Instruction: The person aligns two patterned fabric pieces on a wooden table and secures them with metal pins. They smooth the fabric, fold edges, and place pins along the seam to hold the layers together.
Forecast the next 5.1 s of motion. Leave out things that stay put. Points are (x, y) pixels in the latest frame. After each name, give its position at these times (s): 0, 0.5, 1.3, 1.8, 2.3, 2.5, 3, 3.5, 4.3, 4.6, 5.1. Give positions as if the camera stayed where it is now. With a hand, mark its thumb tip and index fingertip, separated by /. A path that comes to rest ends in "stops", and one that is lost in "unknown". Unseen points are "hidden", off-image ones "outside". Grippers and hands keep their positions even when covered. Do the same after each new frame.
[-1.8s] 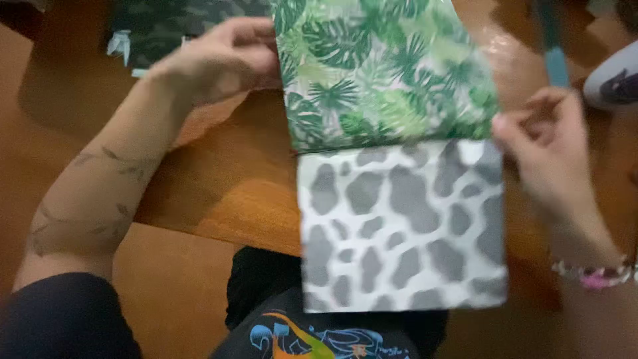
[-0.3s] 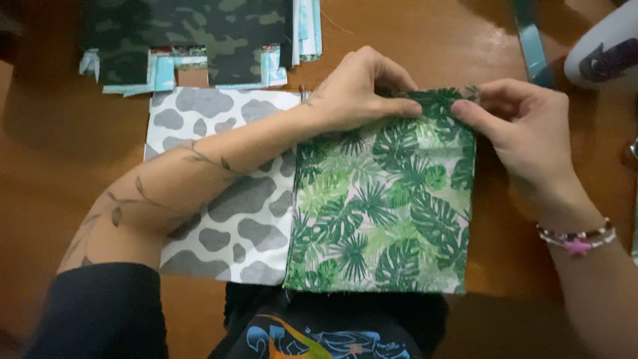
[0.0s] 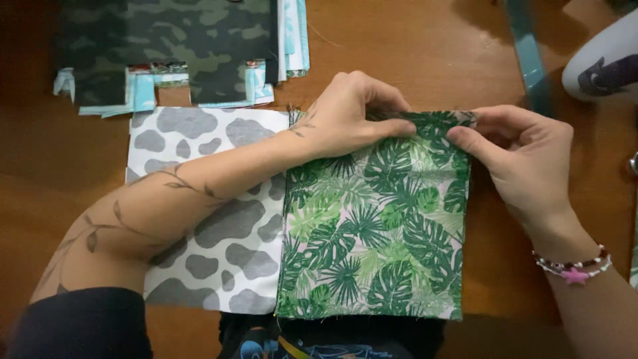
joined leaf-print and cow-print fabric: (284, 211) (284, 210) (283, 211) (280, 210) (281, 214) (283, 212) (330, 215) (311, 221) (264, 223) (280, 231) (270, 214)
left hand: (417, 127)/(414, 126) (415, 119)/(415, 118) (416, 127)/(410, 121) (419, 132)/(409, 126) (346, 139)/(328, 136) (301, 150)/(283, 141) (193, 153)/(196, 137) (173, 126)/(167, 126) (129, 282)/(124, 241) (145, 281)/(150, 263) (98, 279)/(106, 279)
right hand: (448, 133)/(460, 119) (448, 156)/(457, 129) (449, 152)/(458, 132) (449, 127)/(455, 118) (460, 124)/(502, 119) (461, 124)/(478, 109) (518, 118)/(523, 119) (327, 120)/(319, 104) (211, 106)/(214, 91) (216, 109)/(214, 99) (193, 112)/(198, 106)

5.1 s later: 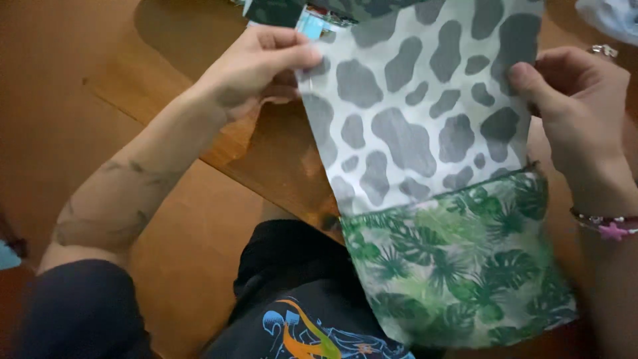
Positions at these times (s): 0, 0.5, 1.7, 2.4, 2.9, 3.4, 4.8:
joined leaf-print and cow-print fabric: (439, 194) (417, 205) (476, 273) (475, 267) (472, 263) (486, 274) (486, 270)
left hand: (323, 58)/(320, 64) (412, 102)/(417, 109) outside outside outside outside outside
right hand: (513, 69)/(520, 72) (554, 123)/(556, 126) outside outside outside outside outside

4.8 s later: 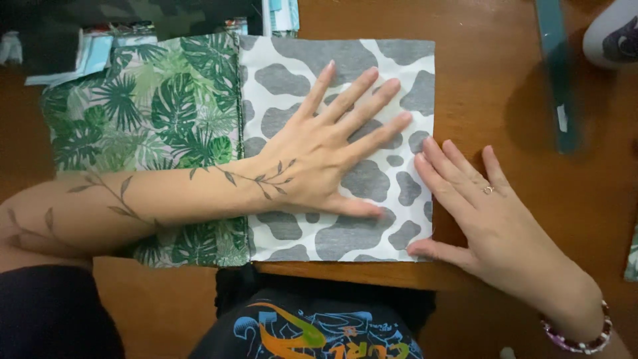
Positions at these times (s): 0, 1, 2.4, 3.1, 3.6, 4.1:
left hand: (385, 221)/(414, 114) (380, 218)/(417, 115) (382, 226)/(419, 115) (370, 239)/(415, 113) (372, 237)/(417, 122) (373, 234)/(416, 124)
right hand: (413, 253)/(415, 158) (437, 34)/(435, 3) (426, 57)/(433, 32) outside unknown

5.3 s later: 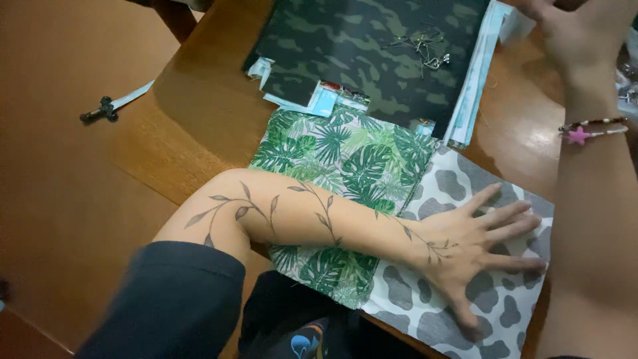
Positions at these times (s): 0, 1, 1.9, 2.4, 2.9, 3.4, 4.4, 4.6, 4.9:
translucent plastic pin container: (517, 25) (562, 12) (562, 12) hidden hidden hidden hidden hidden hidden
metal sewing pin: hidden hidden hidden (552, 211) (545, 212) (544, 214) stops
left hand: (473, 334)/(545, 260) (468, 332)/(532, 262) (475, 332)/(545, 258) (478, 336)/(543, 230) (521, 316)/(547, 219) (504, 310)/(545, 221) (500, 312)/(542, 225) stops
right hand: outside/(546, 5) (436, 39)/(427, 28) (537, 85)/(538, 80) (566, 219)/(563, 213) (556, 219)/(557, 215) (554, 218)/(555, 216) (542, 225)/(587, 227) (545, 222)/(602, 229) (546, 217)/(597, 228)

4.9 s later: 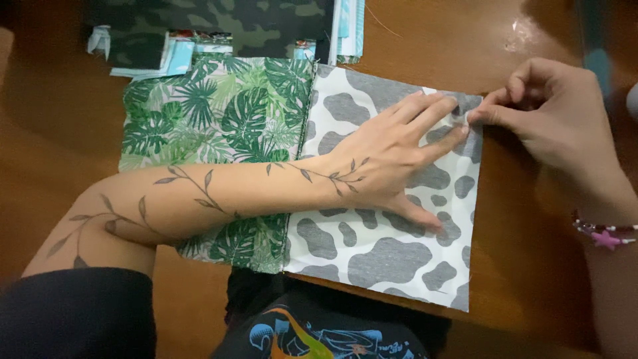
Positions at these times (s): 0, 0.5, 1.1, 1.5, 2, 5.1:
joined leaf-print and cow-print fabric: (297, 168) (297, 168) (296, 167) (297, 171) (297, 171) (317, 189)
left hand: (442, 232)/(464, 127) (439, 237)/(465, 125) (442, 237)/(467, 122) (438, 239)/(470, 122) (376, 194)/(378, 93) (286, 79)/(292, 83)
right hand: (472, 112)/(523, 107) (474, 107)/(533, 104) (465, 106)/(498, 95) (498, 129)/(501, 108) (447, 205)/(468, 119) (498, 147)/(507, 136)

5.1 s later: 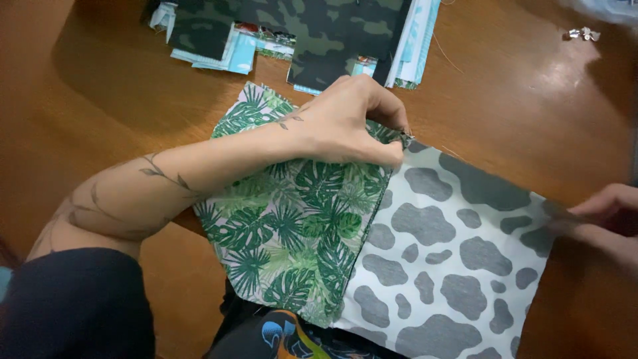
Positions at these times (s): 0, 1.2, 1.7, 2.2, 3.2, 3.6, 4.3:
right hand: (559, 229)/(570, 220) (547, 210)/(567, 189) unknown

